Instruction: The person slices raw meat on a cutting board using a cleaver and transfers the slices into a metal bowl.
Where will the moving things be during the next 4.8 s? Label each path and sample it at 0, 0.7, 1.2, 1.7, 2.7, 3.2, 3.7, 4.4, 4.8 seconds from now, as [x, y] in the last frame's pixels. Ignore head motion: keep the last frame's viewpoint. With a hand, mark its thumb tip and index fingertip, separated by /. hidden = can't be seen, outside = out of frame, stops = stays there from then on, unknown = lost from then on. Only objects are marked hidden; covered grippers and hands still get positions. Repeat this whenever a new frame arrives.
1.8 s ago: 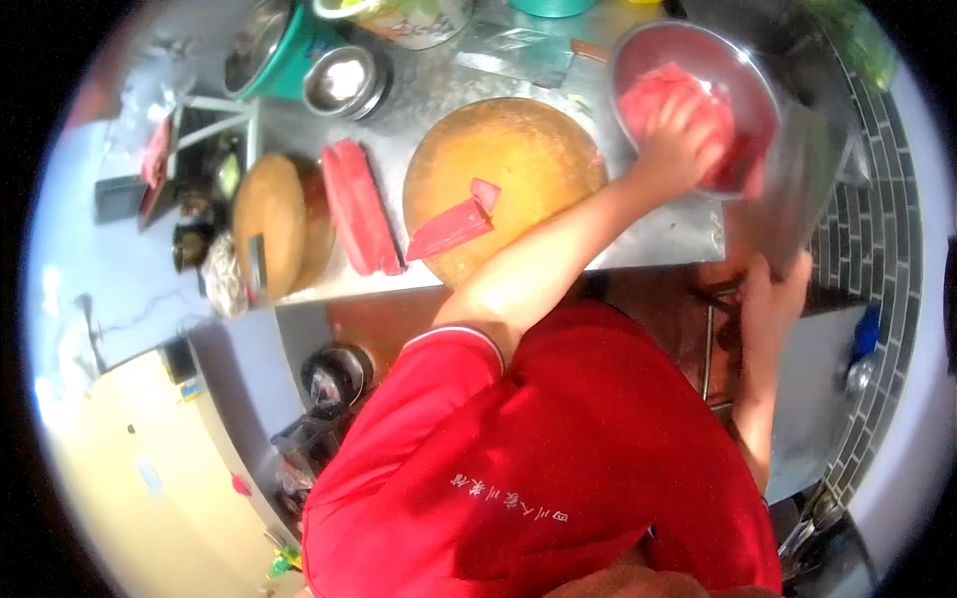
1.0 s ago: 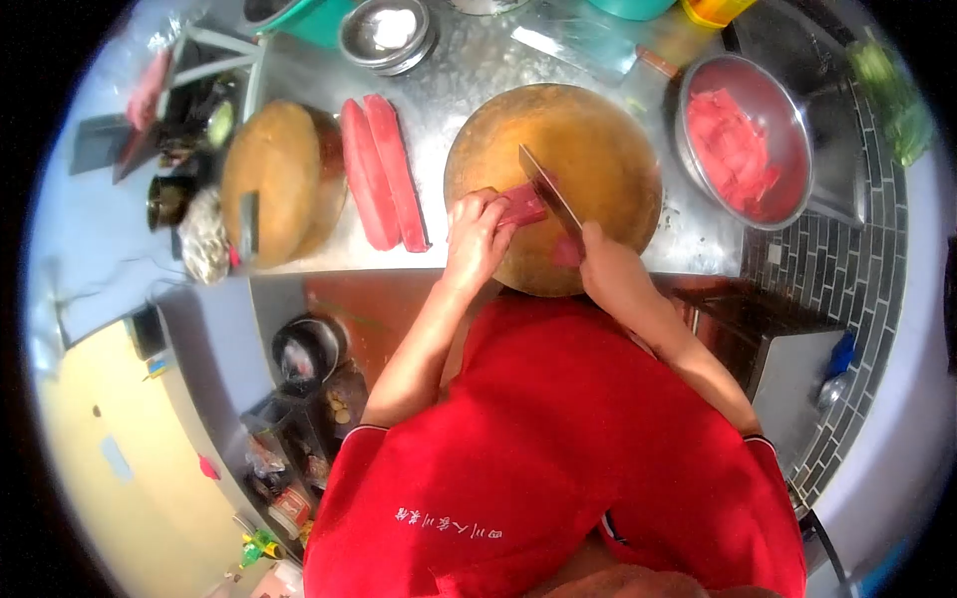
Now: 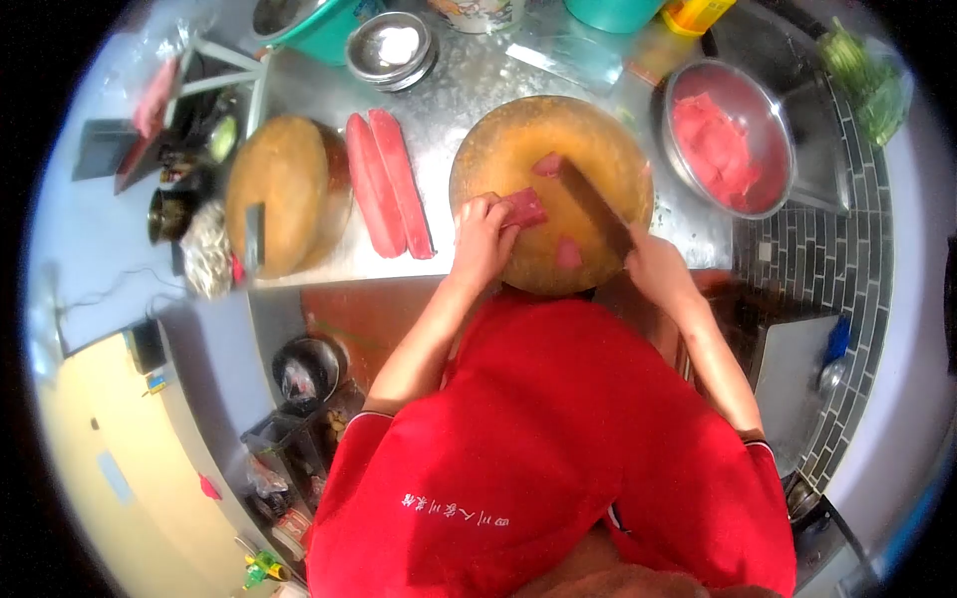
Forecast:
steel cleaver: [595, 208] [652, 226] [651, 216] [647, 220] [580, 203] [584, 212] [549, 165] [587, 213] [542, 167]
tapered chunk of raw meat: [517, 211] [506, 218] [506, 218] [525, 216] [557, 204] [549, 206] [556, 205] stops
small raw meat trimmings: [568, 256] [580, 254] [633, 208] hidden hidden hidden hidden hidden hidden
left hand: [513, 228]/[510, 205] [593, 247]/[592, 246] [662, 235]/[655, 205] [526, 234]/[521, 203] [564, 217]/[569, 203] [560, 219]/[566, 201] [559, 221]/[565, 206] [562, 220]/[565, 204] [557, 216]/[560, 200]
right hand: [635, 254]/[637, 238] [658, 270]/[666, 259] [668, 273]/[666, 263] [663, 284]/[661, 268] [621, 273]/[625, 258] [620, 281]/[624, 265] [586, 215]/[586, 201] [627, 277]/[627, 256] [587, 218]/[581, 205]

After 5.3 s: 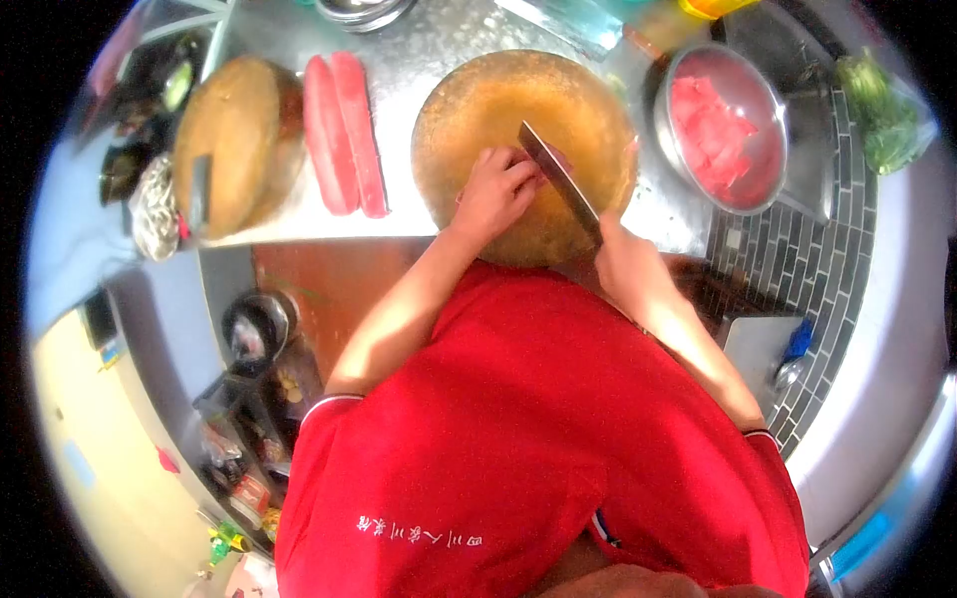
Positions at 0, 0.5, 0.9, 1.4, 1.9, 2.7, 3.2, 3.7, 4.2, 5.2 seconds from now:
steel cleaver: [561, 179] [527, 138] [535, 154] [558, 182] [551, 177] [528, 150] [560, 172] [505, 131] [511, 140] [554, 190]
right hand: [608, 253]/[610, 234] [570, 198]/[570, 181] [578, 220]/[578, 204] [602, 250]/[604, 233] [601, 252]/[600, 235] [573, 211]/[569, 193] [602, 233]/[603, 213] [553, 186]/[549, 157] [569, 205]/[554, 169] [604, 262]/[607, 247]

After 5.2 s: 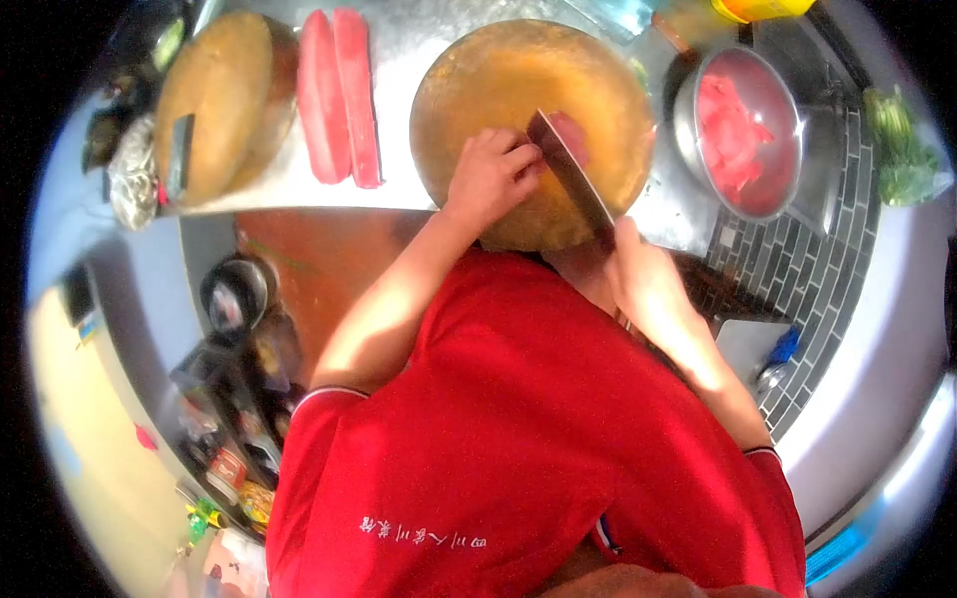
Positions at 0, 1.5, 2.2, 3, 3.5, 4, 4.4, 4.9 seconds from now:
steel cleaver: [573, 176] [530, 130] [553, 161] [549, 154] [515, 115] [518, 125] [544, 151] [510, 119]
right hand: [618, 260]/[623, 245] [577, 196]/[582, 180] [606, 244]/[610, 225] [601, 239]/[603, 220] [566, 175]/[565, 159] [561, 192]/[561, 171] [596, 224]/[599, 203] [559, 189]/[556, 172]

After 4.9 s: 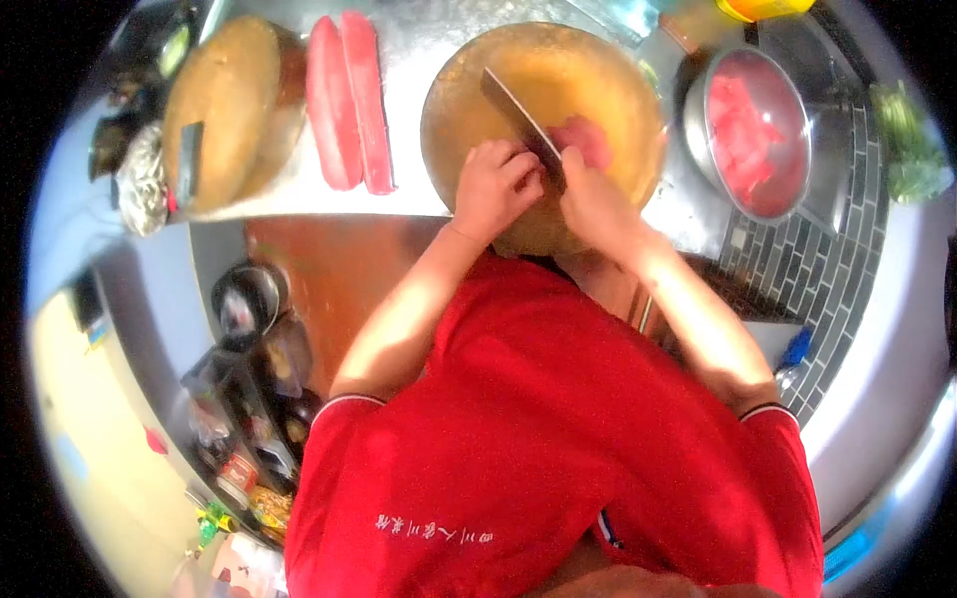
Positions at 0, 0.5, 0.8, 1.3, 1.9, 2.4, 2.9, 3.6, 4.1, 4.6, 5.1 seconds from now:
steel cleaver: [523, 124] [521, 128] [547, 127] [671, 172] [694, 196] [815, 281] [684, 198] [563, 176] [564, 195] [520, 132] [562, 195]
tapered chunk of raw meat: [531, 170] [531, 170] [526, 168] [492, 174] [492, 174] [492, 174] [499, 173] [511, 161] [495, 171] [493, 181] [503, 169]
bunch of raw meat slices: [582, 144] [582, 144] [582, 144] [599, 153] [670, 139] [784, 147] hidden hidden hidden hidden hidden
left hand: [533, 176]/[533, 163] [531, 176]/[534, 163] [532, 178]/[534, 170] [580, 161]/[581, 136] [689, 163]/[690, 132] [798, 167]/[797, 144] [480, 141]/[473, 132] [528, 179]/[534, 166] [531, 184]/[536, 168] [528, 178]/[533, 171] [534, 181]/[537, 160]
right hand: [573, 194]/[570, 176] [577, 205]/[577, 188] [591, 187]/[594, 163] [672, 230]/[676, 210] [680, 256]/[683, 231] [781, 313]/[788, 309] [693, 265]/[699, 248] [604, 246]/[607, 234] [625, 279]/[623, 261] [573, 215]/[573, 202] [621, 273]/[618, 256]

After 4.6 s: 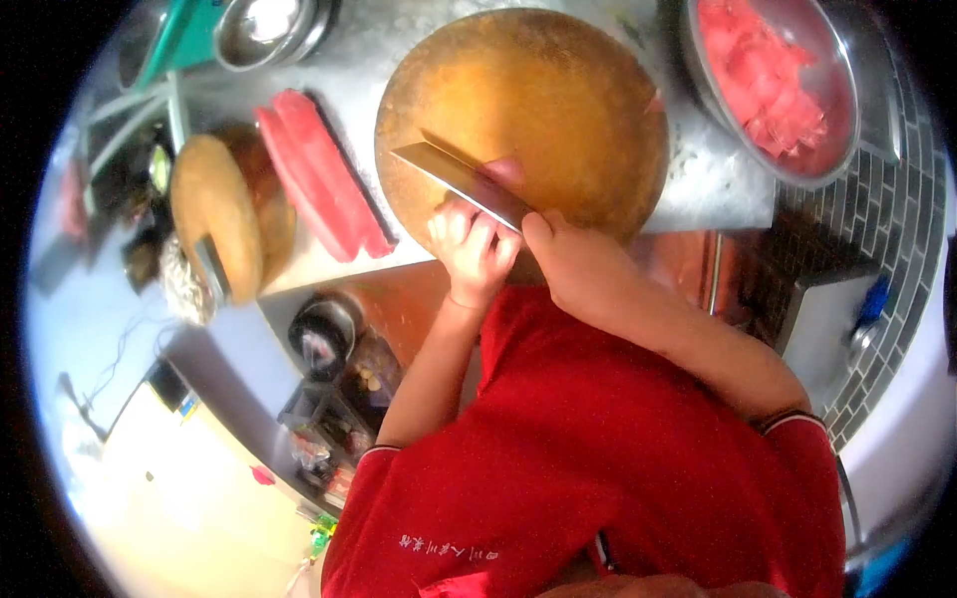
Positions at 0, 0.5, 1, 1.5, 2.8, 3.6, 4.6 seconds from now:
steel cleaver: [464, 181] [530, 244] [494, 156] [534, 247] [469, 196] [498, 242] [453, 186]
tapered chunk of raw meat: [483, 212] [489, 197] [493, 198] [492, 188] [496, 182] [503, 189] [502, 192]
left hand: [501, 219]/[501, 213] [506, 222]/[499, 201] [490, 223]/[489, 211] [493, 228]/[486, 211] [486, 226]/[478, 215] stops
right hand: [554, 258]/[549, 243] [618, 320]/[611, 301] [574, 218]/[568, 196] [620, 329]/[619, 313] [561, 258]/[553, 238] [599, 323]/[593, 306] [535, 240]/[531, 218]

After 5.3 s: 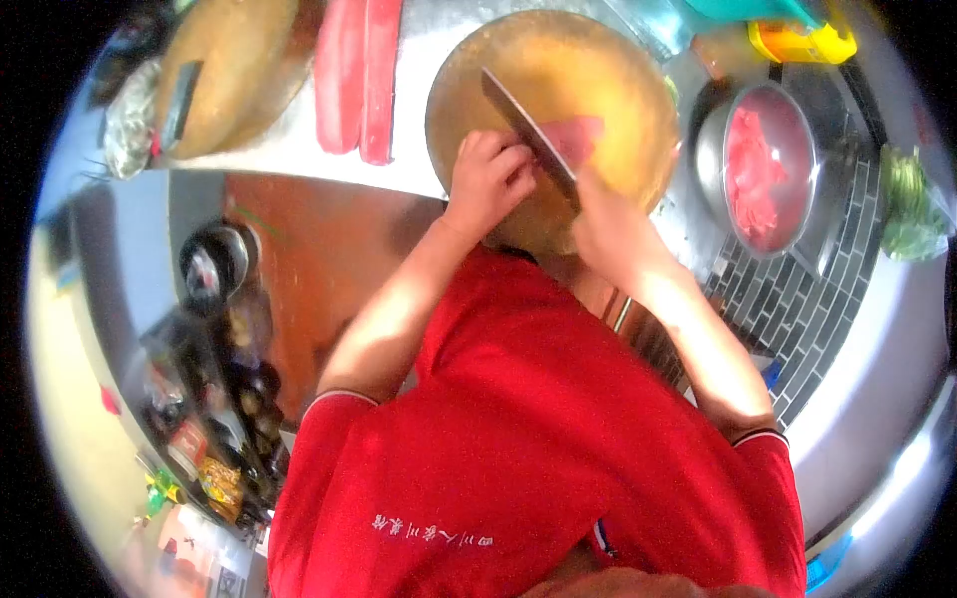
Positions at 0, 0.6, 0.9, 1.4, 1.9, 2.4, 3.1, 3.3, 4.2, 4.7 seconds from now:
steel cleaver: [529, 130] [534, 141] [513, 118] [574, 148] [507, 118] [505, 117] [505, 122] [581, 139] [632, 156] [813, 301]
bunch of raw meat slices: [573, 139] [573, 139] [573, 139] [589, 127] [581, 127] [581, 127] [581, 127] [581, 127] [667, 140] [807, 196]
left hand: [525, 169]/[527, 153] [525, 170]/[525, 157] [523, 167]/[524, 153] [522, 168]/[523, 158] [518, 168]/[520, 155] [516, 168]/[515, 153] [516, 169]/[516, 153] [515, 171]/[515, 159] [638, 141]/[634, 106] [807, 169]/[801, 154]
right hand: [586, 214]/[588, 190] [595, 226]/[595, 202] [560, 189]/[563, 166] [621, 233]/[622, 206] [558, 195]/[559, 176] [555, 192]/[551, 166] [559, 202]/[558, 178] [613, 208]/[614, 168] [608, 217]/[610, 198] [771, 334]/[777, 328]

